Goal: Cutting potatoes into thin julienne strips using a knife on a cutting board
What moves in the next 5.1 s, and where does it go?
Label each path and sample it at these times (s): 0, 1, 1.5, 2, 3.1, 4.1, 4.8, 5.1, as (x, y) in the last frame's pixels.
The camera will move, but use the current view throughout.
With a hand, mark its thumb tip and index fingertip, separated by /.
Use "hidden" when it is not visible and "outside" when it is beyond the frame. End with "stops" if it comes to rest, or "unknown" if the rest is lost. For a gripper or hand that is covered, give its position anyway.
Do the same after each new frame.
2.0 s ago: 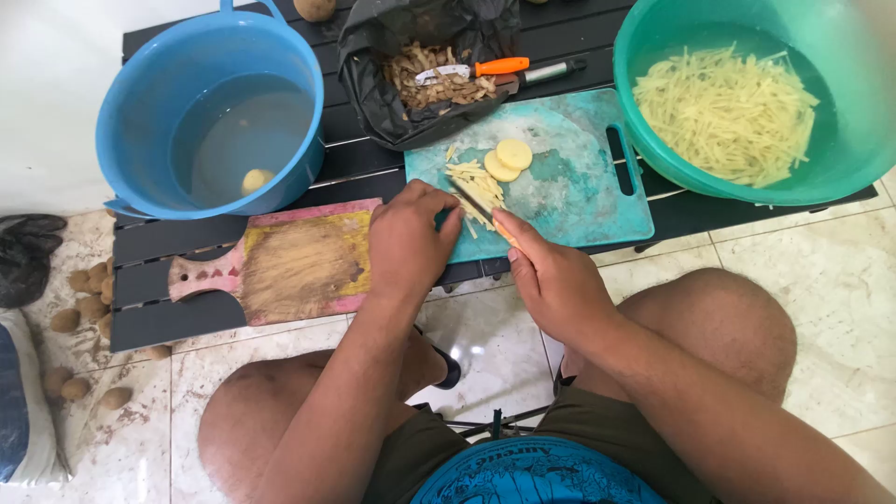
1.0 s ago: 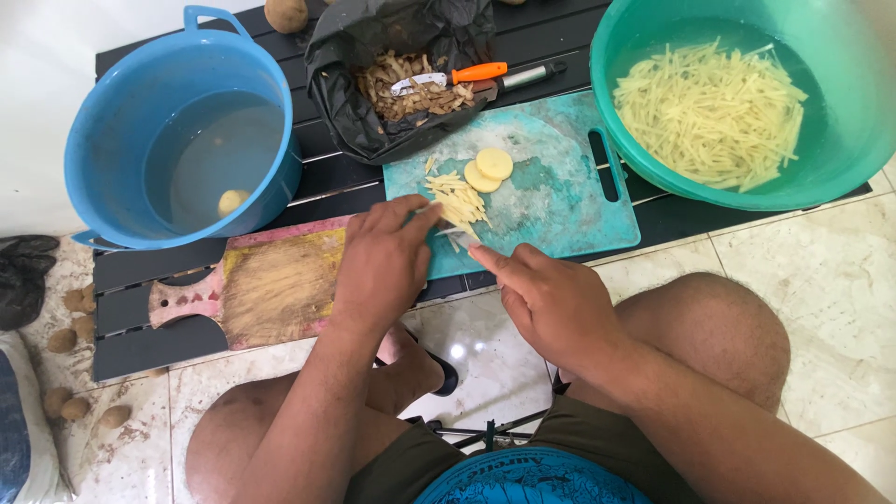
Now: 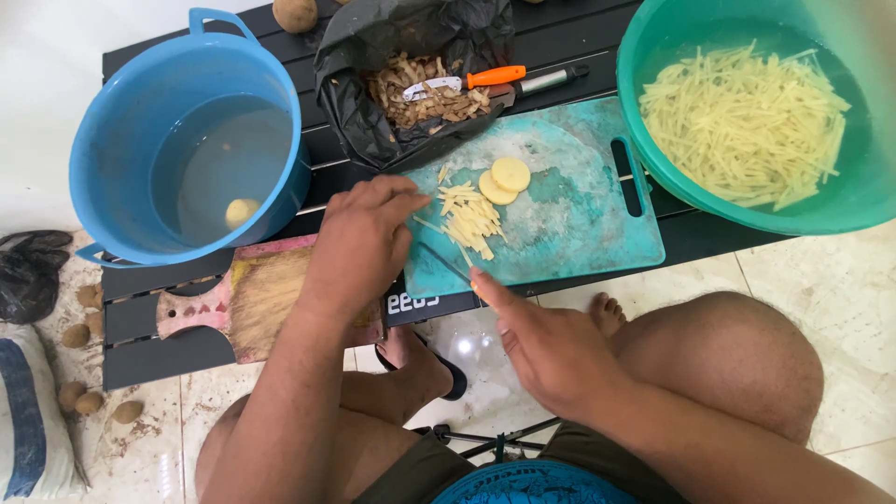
orange-handled kitchen knife: (465, 276) (471, 266) (482, 253) (476, 269) (472, 269) (478, 258) (462, 270) (468, 261)
round potato slice: (510, 174) (520, 170) (434, 254) stops
left hand: (397, 230)/(427, 200) (516, 185)/(511, 161) (423, 247)/(430, 215) (446, 273)/(427, 231) stops
right hand: (506, 333)/(482, 272) (510, 318)/(476, 266) (518, 315)/(498, 253) (519, 329)/(488, 274) (508, 322)/(478, 270) (516, 310)/(485, 264) (499, 326)/(473, 277) (506, 319)/(477, 268)

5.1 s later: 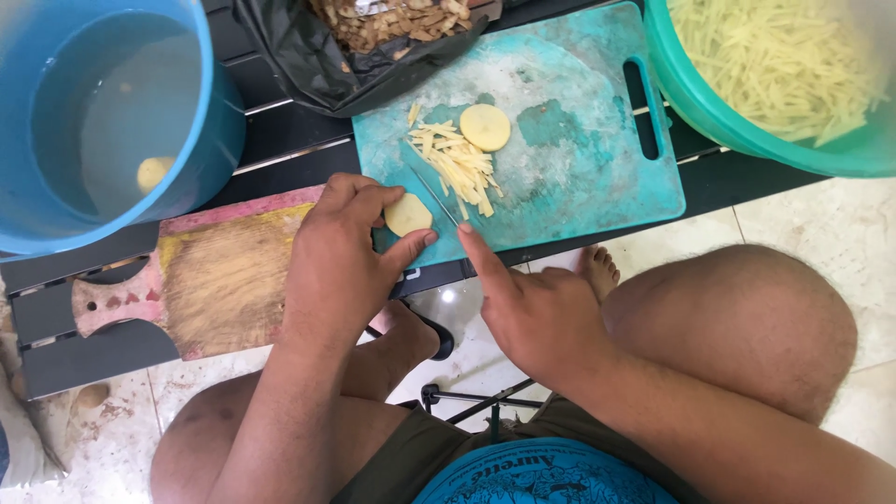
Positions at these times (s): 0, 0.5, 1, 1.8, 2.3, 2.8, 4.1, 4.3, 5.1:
orange-handled kitchen knife: (456, 224) (446, 228) (452, 241) (442, 228) (449, 241) (444, 223) (446, 241) (443, 243) (483, 192)
right hand: (503, 288)/(468, 232) (492, 294)/(459, 238) (502, 301)/(468, 250) (484, 297)/(452, 234) (495, 301)/(462, 250) (475, 297)/(453, 231) (489, 303)/(452, 246) (487, 304)/(451, 248) (505, 260)/(492, 188)

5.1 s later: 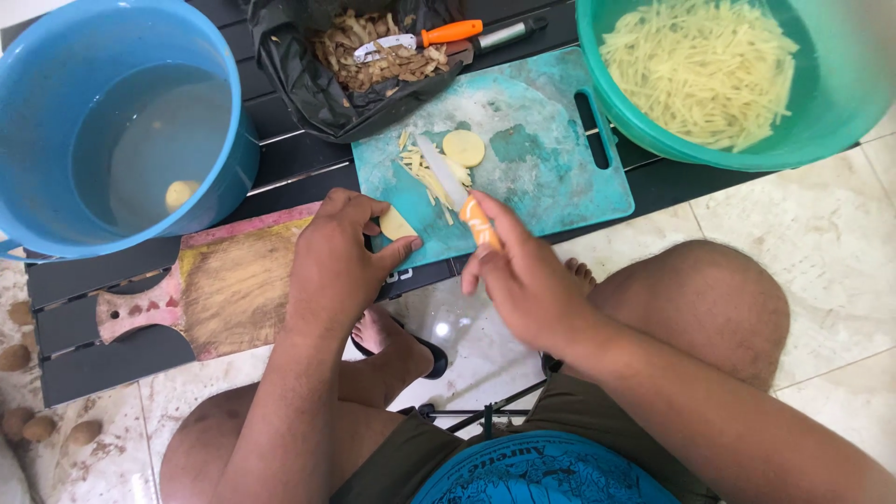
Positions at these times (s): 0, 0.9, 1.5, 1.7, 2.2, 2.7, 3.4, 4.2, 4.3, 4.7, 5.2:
orange-handled kitchen knife: (461, 197) (461, 191) (504, 184) (484, 195) (509, 194) (445, 75) (458, 83) (443, 208) (439, 201) (428, 208) (427, 214)
round potato slice: (396, 224) hidden hidden hidden (397, 225) (399, 218) (419, 311) (402, 208) stops
left hand: (412, 244)/(385, 211) (433, 222)/(436, 186) (423, 210)/(445, 164) (430, 214)/(450, 192) (414, 246)/(386, 208) (415, 239)/(388, 203) (430, 338)/(402, 303) (416, 225)/(389, 199) stops
right hand: (481, 251)/(468, 195) (498, 213)/(483, 185) (552, 198)/(552, 208) (527, 211)/(531, 208) (544, 239)/(544, 210) (473, 92)/(501, 122) (518, 91)/(549, 105) (497, 264)/(453, 207) (491, 255)/(448, 201) (471, 265)/(436, 205) (462, 267)/(432, 211)

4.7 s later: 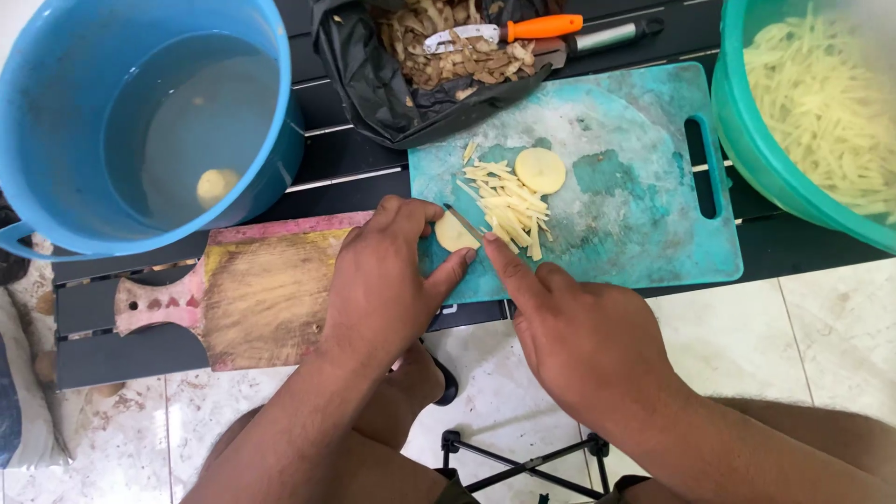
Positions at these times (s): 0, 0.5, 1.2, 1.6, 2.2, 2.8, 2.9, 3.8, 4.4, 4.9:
orange-handled kitchen knife: (483, 239) (482, 247) (496, 260) (486, 256) (473, 244) (479, 253) (479, 255) (486, 249) (479, 253) (470, 247)
right hand: (524, 313)/(494, 239) (512, 314)/(489, 246) (535, 338)/(512, 268) (524, 336)/(499, 265) (500, 316)/(483, 247) (513, 327)/(491, 259) (511, 325)/(490, 261) (518, 321)/(498, 256) (511, 327)/(489, 263) (506, 314)/(478, 248)

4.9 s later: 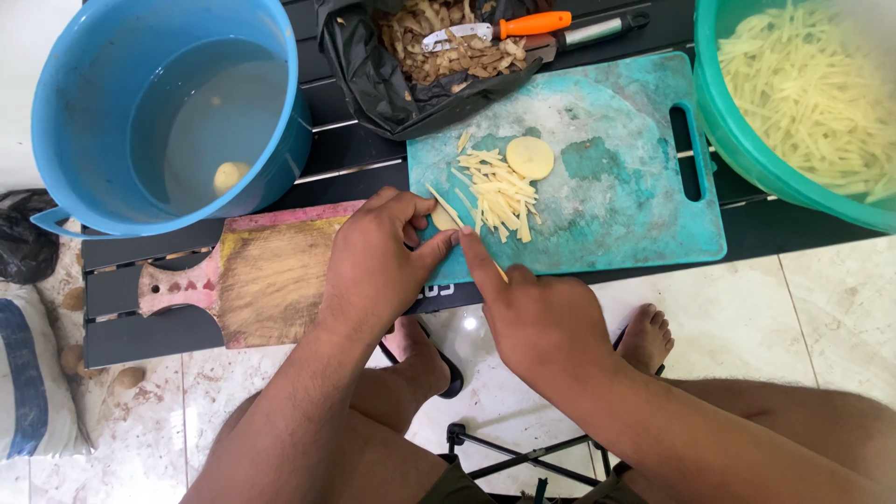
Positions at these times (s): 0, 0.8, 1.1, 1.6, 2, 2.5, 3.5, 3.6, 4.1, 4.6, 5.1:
orange-handled kitchen knife: (465, 232) (479, 232) (474, 237) (472, 235) (464, 228) (484, 224) (488, 237) (487, 236) (480, 232) (471, 223) (489, 220)
right hand: (500, 297)/(472, 233) (510, 302)/(488, 240) (506, 308)/(484, 244) (513, 295)/(478, 238) (495, 293)/(467, 231) (512, 291)/(489, 231) (526, 301)/(495, 241) (525, 299)/(495, 237) (519, 294)/(486, 238) (502, 287)/(475, 225) (522, 285)/(498, 228)

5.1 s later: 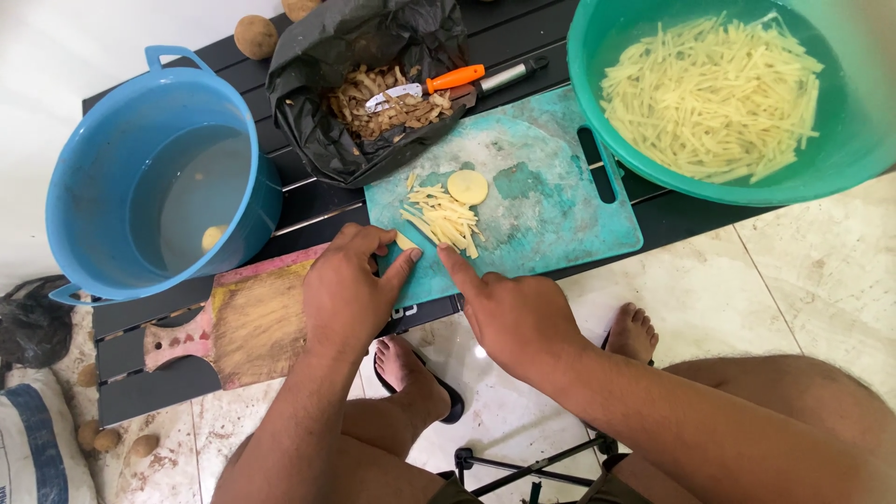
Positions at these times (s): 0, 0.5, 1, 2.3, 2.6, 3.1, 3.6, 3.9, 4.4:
orange-handled kitchen knife: (438, 245) (431, 254) (429, 255) (432, 257) (430, 258) (424, 254) (436, 261) (432, 260) (423, 257)
right hand: (476, 298)/(447, 250) (473, 305)/(437, 256) (474, 302)/(437, 256) (474, 309)/(437, 260) (475, 305)/(436, 259) (470, 310)/(431, 260) (482, 312)/(445, 265) (475, 311)/(439, 265) (472, 312)/(431, 264)

